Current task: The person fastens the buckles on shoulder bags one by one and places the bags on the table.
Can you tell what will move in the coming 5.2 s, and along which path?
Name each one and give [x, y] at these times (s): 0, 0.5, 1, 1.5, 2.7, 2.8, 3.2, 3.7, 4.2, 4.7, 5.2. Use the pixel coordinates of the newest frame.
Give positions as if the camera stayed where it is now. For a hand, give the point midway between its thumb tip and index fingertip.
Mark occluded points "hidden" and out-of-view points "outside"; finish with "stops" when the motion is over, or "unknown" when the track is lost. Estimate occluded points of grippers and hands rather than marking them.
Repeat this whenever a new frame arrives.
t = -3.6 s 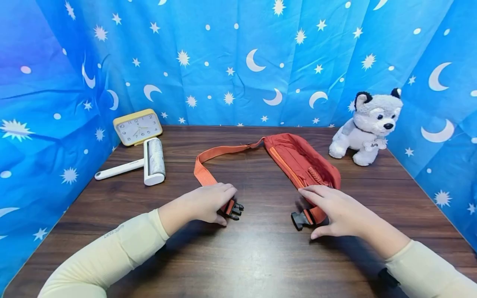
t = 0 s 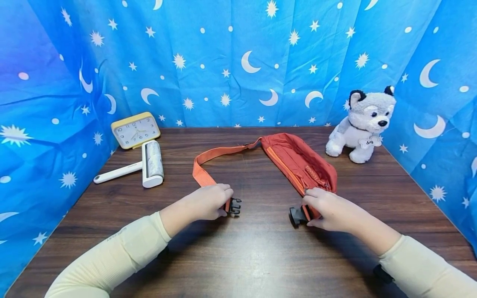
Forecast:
left hand: [229, 208] [230, 208] [231, 209] [233, 208] [236, 209] [236, 209] [237, 209] [240, 210] [242, 211] stops
right hand: [307, 216] [305, 214] [303, 213] [302, 212] [300, 211] [299, 212] [298, 212] [296, 212] stops

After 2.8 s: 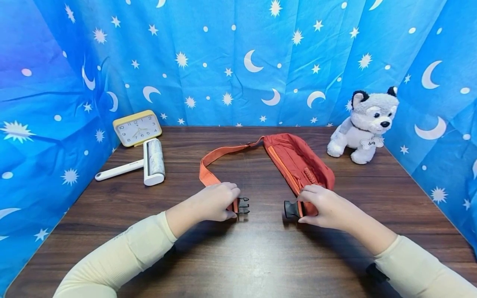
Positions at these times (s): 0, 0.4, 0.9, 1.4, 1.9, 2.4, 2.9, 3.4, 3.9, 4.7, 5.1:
left hand: [238, 208] [239, 209] [241, 209] [243, 210] [245, 211] [246, 211] [248, 212] [250, 212] [252, 212] [254, 212] [255, 212]
right hand: [301, 212] [299, 212] [298, 212] [296, 212] [295, 212] [294, 212] [294, 211] [293, 211] [292, 212] stops

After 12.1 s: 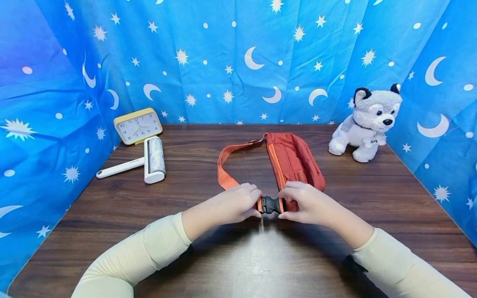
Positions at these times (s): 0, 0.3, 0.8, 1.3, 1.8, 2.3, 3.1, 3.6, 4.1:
left hand: [263, 208] [263, 208] [264, 209] [264, 209] [264, 209] [264, 209] [264, 211] [259, 215] [257, 221]
right hand: [282, 208] [281, 209] [282, 208] [281, 207] [281, 207] [280, 208] [280, 210] [277, 215] [275, 220]

